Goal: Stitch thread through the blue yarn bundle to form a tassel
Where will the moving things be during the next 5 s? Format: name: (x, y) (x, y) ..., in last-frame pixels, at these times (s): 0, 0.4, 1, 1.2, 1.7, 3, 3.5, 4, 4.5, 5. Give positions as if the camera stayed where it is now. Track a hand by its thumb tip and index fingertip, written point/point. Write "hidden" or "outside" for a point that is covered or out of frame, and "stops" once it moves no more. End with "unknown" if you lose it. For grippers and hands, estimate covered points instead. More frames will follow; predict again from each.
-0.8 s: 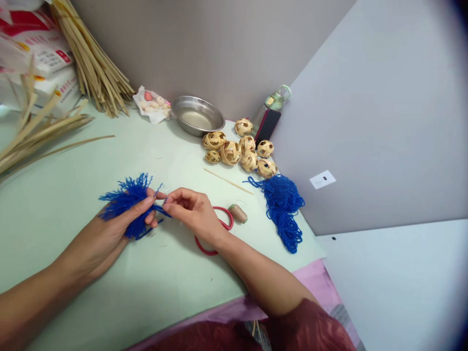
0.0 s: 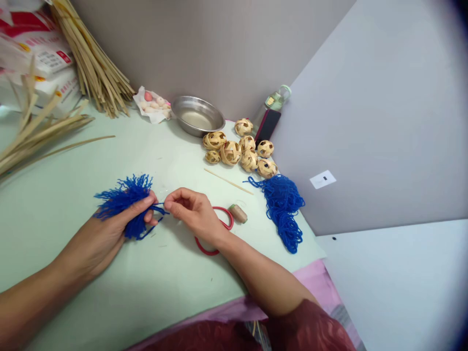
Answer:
left hand: (163, 199)/(155, 200) (167, 206)/(158, 212) (166, 205)/(159, 210) (167, 207)/(160, 214) (164, 203)/(159, 207) (167, 205)/(159, 204) (169, 209)/(160, 211) (167, 206)/(158, 208) (164, 211)/(158, 209) (164, 199)/(156, 210)
right hand: (155, 205)/(164, 208) (154, 202)/(165, 213) (151, 206)/(165, 208) (148, 210)/(164, 208) (150, 218)/(164, 215) (154, 206)/(165, 205) (155, 200)/(168, 212) (151, 207)/(165, 208) (145, 221)/(163, 212) (147, 219)/(164, 215)

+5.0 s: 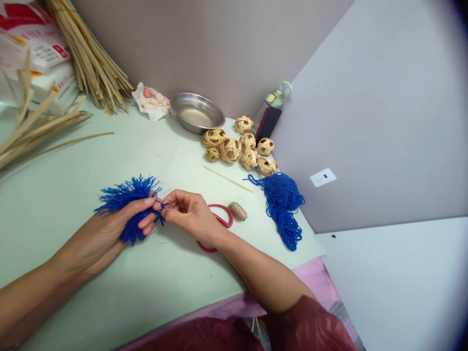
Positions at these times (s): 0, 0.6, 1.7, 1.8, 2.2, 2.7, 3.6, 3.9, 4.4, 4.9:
left hand: (164, 196)/(156, 208) (167, 207)/(160, 209) (167, 204)/(160, 209) (163, 198)/(158, 200) (162, 198)/(157, 200) (163, 203)/(153, 195) (165, 207)/(160, 207) (165, 210)/(158, 210) (164, 201)/(156, 204) (163, 201)/(153, 219)
right hand: (147, 216)/(164, 212) (147, 211)/(164, 207) (157, 194)/(164, 200) (154, 199)/(166, 200) (160, 202)/(165, 205) (144, 223)/(160, 208) (148, 208)/(166, 204) (146, 219)/(163, 209) (148, 214)/(165, 210) (149, 203)/(166, 220)

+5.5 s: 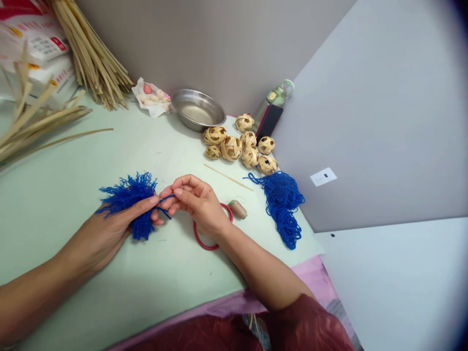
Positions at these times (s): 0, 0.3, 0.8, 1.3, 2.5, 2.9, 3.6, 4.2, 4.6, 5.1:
left hand: (170, 197)/(163, 200) (161, 198)/(156, 209) (164, 200)/(158, 201) (161, 195)/(158, 199) (162, 197)/(159, 201) (159, 193)/(157, 194) (165, 202)/(161, 206) (166, 199)/(161, 201) (167, 205)/(161, 203) (160, 190)/(158, 193)
right hand: (171, 188)/(173, 190) (152, 200)/(165, 201) (151, 201)/(163, 202) (148, 208)/(164, 207) (148, 204)/(164, 205) (148, 209)/(166, 205) (157, 204)/(166, 205) (156, 201)/(166, 202) (151, 205)/(163, 205) (146, 213)/(162, 208)

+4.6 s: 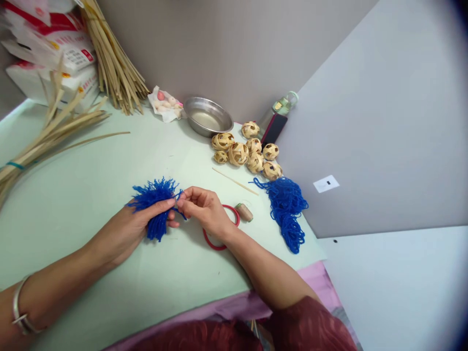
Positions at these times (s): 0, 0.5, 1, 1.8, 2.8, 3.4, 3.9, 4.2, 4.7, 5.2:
left hand: (185, 205)/(177, 203) (180, 191)/(176, 194) (182, 197)/(174, 202) (185, 203)/(176, 207) (177, 197)/(172, 197) (181, 198)/(174, 199) (186, 203)/(177, 214) (189, 206)/(183, 212) (176, 189)/(172, 193) (181, 198)/(171, 197)
right hand: (171, 204)/(179, 205) (166, 211)/(178, 208) (170, 208)/(180, 205) (177, 192)/(184, 195) (172, 208)/(179, 205) (167, 207)/(178, 203) (176, 198)/(185, 195) (185, 188)/(186, 187) (172, 201)/(181, 202) (176, 195)/(184, 196)

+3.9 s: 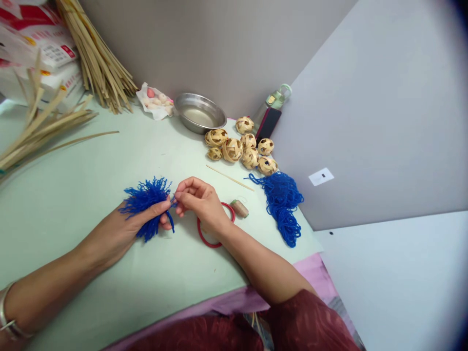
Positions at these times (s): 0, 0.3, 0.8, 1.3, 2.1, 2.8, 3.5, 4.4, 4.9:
left hand: (176, 201)/(168, 213) (180, 205)/(175, 211) (166, 188)/(163, 192) (171, 197)/(162, 196) (173, 197)/(167, 199) (169, 197)/(165, 197) (173, 198)/(166, 196) (169, 194)/(163, 193) (175, 201)/(167, 197)
right hand: (166, 197)/(177, 194) (174, 186)/(177, 185) (162, 200)/(173, 201) (166, 194)/(176, 195) (162, 196)/(174, 207) (157, 210)/(169, 205) (158, 210)/(172, 204) (160, 210)/(169, 203) (161, 204)/(170, 199)

